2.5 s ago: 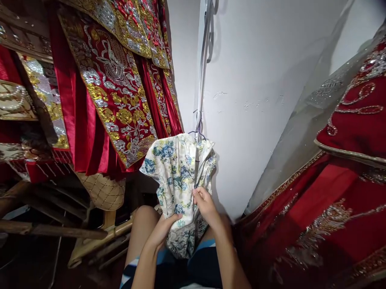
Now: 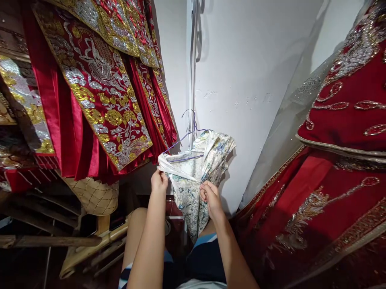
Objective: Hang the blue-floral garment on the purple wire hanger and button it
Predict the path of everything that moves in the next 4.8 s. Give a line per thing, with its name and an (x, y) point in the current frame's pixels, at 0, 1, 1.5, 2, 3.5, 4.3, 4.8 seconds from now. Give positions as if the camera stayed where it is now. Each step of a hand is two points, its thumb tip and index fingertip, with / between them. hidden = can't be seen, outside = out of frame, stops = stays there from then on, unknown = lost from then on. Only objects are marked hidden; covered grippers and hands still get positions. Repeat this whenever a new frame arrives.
white garment with blue floral print: (196, 178) (187, 218) (189, 200) (178, 192) (189, 184) hidden hidden
right hand: (201, 185)/(203, 191) (189, 198)/(188, 187) (201, 155)/(199, 156) (207, 158)/(213, 164) (236, 151)/(227, 153) (205, 222)/(187, 204) (211, 194)/(201, 199)

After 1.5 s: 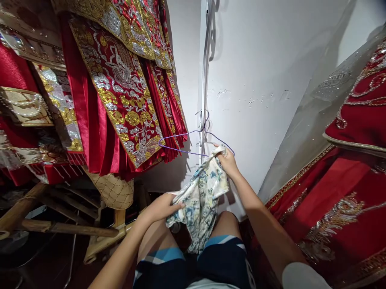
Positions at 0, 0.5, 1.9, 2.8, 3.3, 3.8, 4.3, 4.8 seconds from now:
white garment with blue floral print: (201, 199) (190, 190) (202, 183) hidden hidden (198, 185) (196, 184) (195, 185)
left hand: (187, 206)/(178, 211) (171, 161)/(166, 166) (169, 143)/(168, 146) unknown
right hand: (214, 155)/(211, 155) (220, 158)/(226, 163) (250, 151)/(241, 153) (225, 221)/(204, 202) (226, 193)/(215, 198) (206, 193)/(211, 202) (208, 195)/(212, 206) (210, 195)/(211, 204)

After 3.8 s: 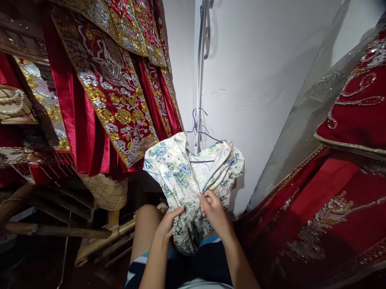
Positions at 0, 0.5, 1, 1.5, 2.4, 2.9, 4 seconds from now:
white garment with blue floral print: (192, 185) (189, 184) (189, 185) (194, 178) (192, 181) (197, 180) (196, 205)
left hand: (188, 203)/(190, 199) (191, 214)/(191, 204) (180, 199)/(167, 190) (202, 205)/(201, 211) (194, 141)/(194, 144) unknown
right hand: (199, 193)/(204, 202) (202, 196)/(206, 206) (203, 195)/(204, 205) (197, 165)/(197, 173) (199, 152)/(200, 157) (200, 185)/(201, 192) (213, 160)/(210, 159)

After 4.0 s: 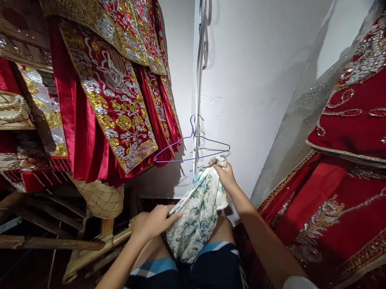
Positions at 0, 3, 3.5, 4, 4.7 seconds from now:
white garment with blue floral print: (196, 211) (140, 239) (197, 183) (198, 192) (191, 190)
purple wire hanger: (193, 144) hidden (212, 130) (200, 146) (200, 146)
right hand: (212, 165)/(209, 165) (203, 177)/(199, 174) (244, 154)/(241, 155) (243, 171)/(239, 170) (201, 201)/(207, 211)

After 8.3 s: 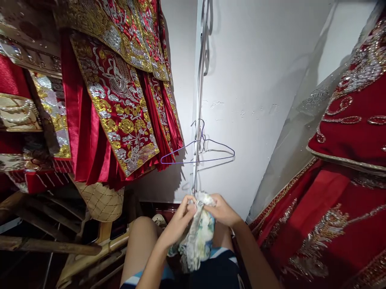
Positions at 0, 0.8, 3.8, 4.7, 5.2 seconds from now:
white garment with blue floral print: (199, 230) (190, 205) (201, 187) hidden hidden
left hand: (196, 209)/(199, 208) (160, 183)/(161, 183) (156, 137)/(159, 124) unknown
right hand: (202, 207)/(204, 209) (220, 175)/(219, 178) (250, 159)/(247, 159) outside/(204, 215) (209, 220)/(199, 221)

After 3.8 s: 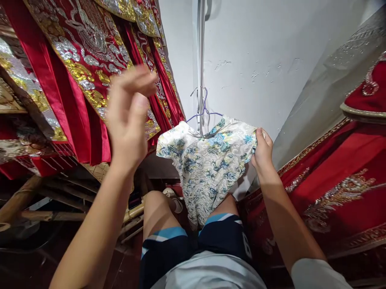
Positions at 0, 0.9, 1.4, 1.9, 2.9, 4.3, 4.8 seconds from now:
white garment with blue floral print: (206, 162) hidden hidden (194, 171) (198, 161) (199, 160) (204, 162)
purple wire hanger: (204, 119) hidden hidden (198, 126) stops
right hand: (260, 129)/(256, 131) (228, 260)/(212, 188) (217, 191)/(206, 193) (203, 184)/(206, 193) (203, 159)/(205, 164) (207, 166)/(208, 170) (209, 174)/(209, 179)

